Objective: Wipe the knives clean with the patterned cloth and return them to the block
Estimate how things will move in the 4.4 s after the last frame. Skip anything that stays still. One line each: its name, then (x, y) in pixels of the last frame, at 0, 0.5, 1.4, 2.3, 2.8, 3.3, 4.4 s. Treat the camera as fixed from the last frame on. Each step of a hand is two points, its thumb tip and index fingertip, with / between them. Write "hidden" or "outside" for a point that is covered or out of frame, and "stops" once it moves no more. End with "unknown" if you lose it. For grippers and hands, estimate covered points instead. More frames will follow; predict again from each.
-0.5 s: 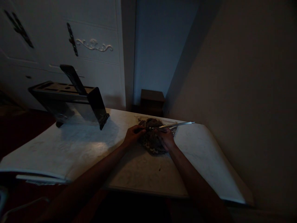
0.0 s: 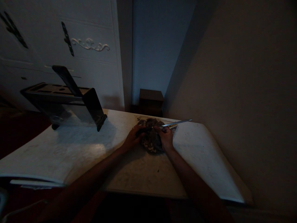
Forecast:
left hand: (145, 134)/(146, 128) (143, 130)/(144, 131) (144, 131)/(143, 134) (142, 133)/(144, 128) (142, 134)/(144, 128) (142, 130)/(143, 127) (145, 130)/(143, 126)
right hand: (155, 127)/(157, 127) (154, 129)/(157, 127) (154, 136)/(154, 129) (154, 135)/(154, 129) (154, 137)/(154, 132) (153, 135)/(154, 128) unknown

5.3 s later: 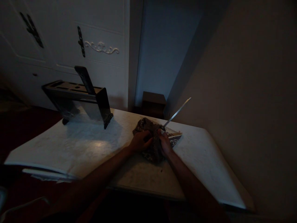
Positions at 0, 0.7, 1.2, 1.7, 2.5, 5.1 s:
black-handled honing steel: (170, 120) (173, 128) (169, 126) (159, 120) (155, 125) (48, 47)
left hand: (153, 139)/(152, 138) (151, 139)/(151, 134) (151, 131)/(151, 130) (143, 124)/(142, 125) (140, 122)/(138, 122) outside
right hand: (158, 130)/(156, 129) (154, 133)/(152, 132) (157, 130)/(155, 130) (167, 127)/(163, 127) (168, 126)/(165, 126) unknown

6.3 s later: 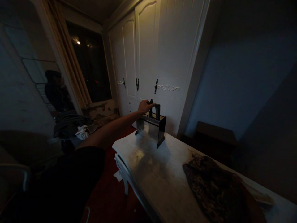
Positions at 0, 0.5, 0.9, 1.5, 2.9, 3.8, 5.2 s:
brown patterned cloth: (215, 189) (215, 189) (212, 188) (211, 182) (198, 176) (209, 201) hidden
left hand: (156, 104)/(150, 107) (154, 106)/(150, 108) (146, 99)/(143, 98) (193, 163)/(195, 164) (192, 168)/(196, 166) (200, 175)/(201, 169) outside
right hand: (232, 185)/(229, 178) (233, 185)/(231, 178) (232, 184)/(232, 178) (232, 178)/(227, 174) (226, 192)/(229, 191) outside unknown

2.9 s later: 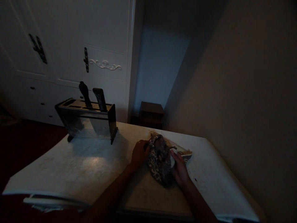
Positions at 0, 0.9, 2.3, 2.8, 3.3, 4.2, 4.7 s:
brown patterned cloth: (161, 159) (171, 172) (239, 179) (231, 173) (228, 176) (218, 185) (218, 185)
black and steel knife block: (88, 121) (88, 121) (88, 121) (88, 121) (88, 121) (88, 121) (60, 123)
left hand: (148, 146)/(150, 143) (154, 149)/(154, 143) (192, 184)/(190, 174) (194, 194)/(197, 192) (166, 189)/(169, 185) (54, 124)/(44, 121) (63, 107)/(68, 105)
right hand: (171, 151)/(170, 149) (184, 159)/(184, 155) (231, 159)/(231, 161) (231, 169)/(237, 163) unknown

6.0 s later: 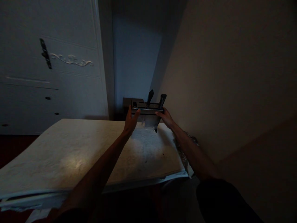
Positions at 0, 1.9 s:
black and steel knife block: (146, 117) (179, 123)
left hand: (139, 110)/(133, 104) (168, 127)/(165, 118)

